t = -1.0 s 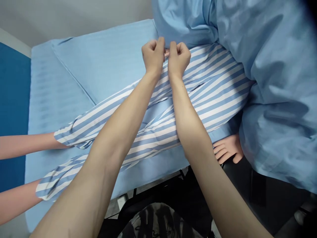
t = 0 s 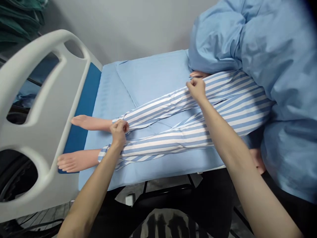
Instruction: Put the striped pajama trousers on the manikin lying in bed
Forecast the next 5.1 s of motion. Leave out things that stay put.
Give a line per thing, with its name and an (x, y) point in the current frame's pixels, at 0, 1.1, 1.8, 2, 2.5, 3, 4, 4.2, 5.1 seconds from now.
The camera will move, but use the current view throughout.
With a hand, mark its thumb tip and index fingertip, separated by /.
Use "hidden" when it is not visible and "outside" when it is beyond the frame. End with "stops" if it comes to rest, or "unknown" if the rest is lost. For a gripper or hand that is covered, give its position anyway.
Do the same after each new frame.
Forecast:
left hand: (126, 121)/(127, 125) (128, 134)/(128, 143) (147, 131)/(147, 140) (152, 127)/(153, 134) (171, 122)/(168, 131) (190, 119)/(189, 127) (214, 112)/(211, 123) unknown
right hand: (183, 87)/(186, 91) (133, 131)/(143, 136) (166, 129)/(173, 136) (171, 126)/(175, 133) (181, 121)/(186, 128) (195, 116)/(195, 123) (216, 107)/(210, 118) (222, 106)/(216, 119) (228, 110)/(232, 118)

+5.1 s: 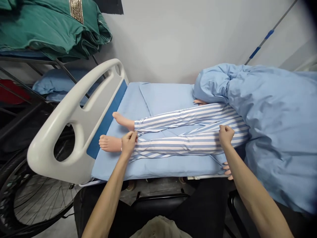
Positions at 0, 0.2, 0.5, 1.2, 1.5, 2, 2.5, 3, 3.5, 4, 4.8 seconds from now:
left hand: (137, 131)/(137, 138) (141, 136)/(139, 142) (143, 138)/(141, 142) (149, 134)/(147, 139) (150, 129)/(148, 135) (164, 129)/(164, 135) (178, 125)/(178, 129) (196, 128)/(195, 133) (202, 124)/(201, 130) (205, 125)/(204, 132) (147, 131)/(147, 137)
right hand: (220, 125)/(223, 131) (196, 125)/(199, 132) (148, 133)/(153, 139) (152, 132)/(157, 138) (153, 129)/(156, 135) (175, 129)/(178, 135) (185, 131)/(189, 137) (200, 129)/(204, 136) (218, 127)/(222, 133) (236, 127)/(237, 131) (174, 128)/(179, 135)

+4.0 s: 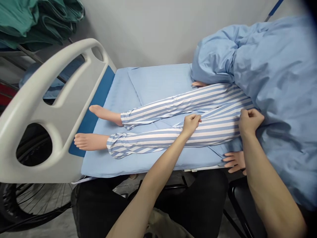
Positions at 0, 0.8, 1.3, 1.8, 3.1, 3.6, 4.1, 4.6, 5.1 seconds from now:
left hand: (201, 114)/(200, 122) (132, 126)/(133, 132) (133, 125)/(133, 132) (142, 130)/(139, 137) (196, 122)/(195, 127) (211, 117)/(210, 122) (215, 120)/(214, 124) (208, 123)/(206, 127) (132, 130)/(131, 134)
right hand: (242, 113)/(243, 117) (161, 121)/(168, 128) (136, 123)/(143, 127) (159, 120)/(165, 125) (202, 113)/(206, 122) (220, 106)/(223, 116) (232, 102)/(235, 111) (235, 108)/(236, 113) (218, 110)/(219, 115)

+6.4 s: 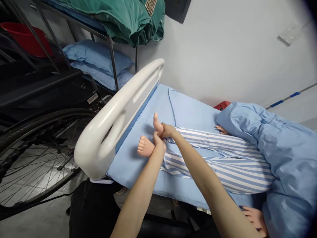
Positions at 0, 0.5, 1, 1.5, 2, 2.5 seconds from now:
manikin's right leg in striped pajamas: (201, 139) (216, 132) (239, 121) (217, 128) (204, 140) (223, 131)

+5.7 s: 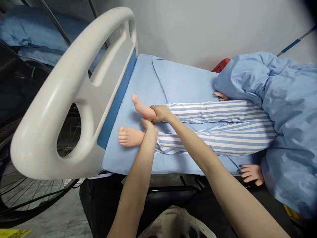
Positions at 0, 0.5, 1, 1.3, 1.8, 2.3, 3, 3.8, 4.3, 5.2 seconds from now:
manikin's right leg in striped pajamas: (196, 112) (203, 114) (210, 126) stops
manikin's left leg in striped pajamas: (184, 143) (184, 143) (184, 143) (184, 143) (184, 143) (197, 148) (212, 143) (210, 138) (196, 144) (241, 117)
right hand: (150, 122)/(151, 115) (151, 116)/(153, 110) (169, 135)/(170, 131) (168, 137)/(170, 134) (136, 150)/(135, 127) (147, 147)/(149, 136) (151, 139)/(154, 124) (150, 131)/(155, 117) (147, 144)/(150, 133) (223, 78)/(229, 63)

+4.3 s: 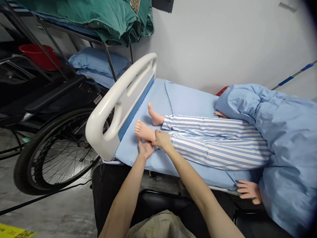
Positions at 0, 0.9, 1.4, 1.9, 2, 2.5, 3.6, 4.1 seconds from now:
manikin's left leg in striped pajamas: (193, 148) (214, 120) (209, 134) (195, 149) (193, 148) (194, 148) (208, 141) (193, 149)
right hand: (153, 142)/(157, 135) (197, 96)/(202, 89) (165, 118)/(170, 109) (154, 142)/(158, 134) (154, 142)/(157, 134) (155, 143)/(158, 135) (162, 130)/(165, 120) (154, 145)/(157, 137)

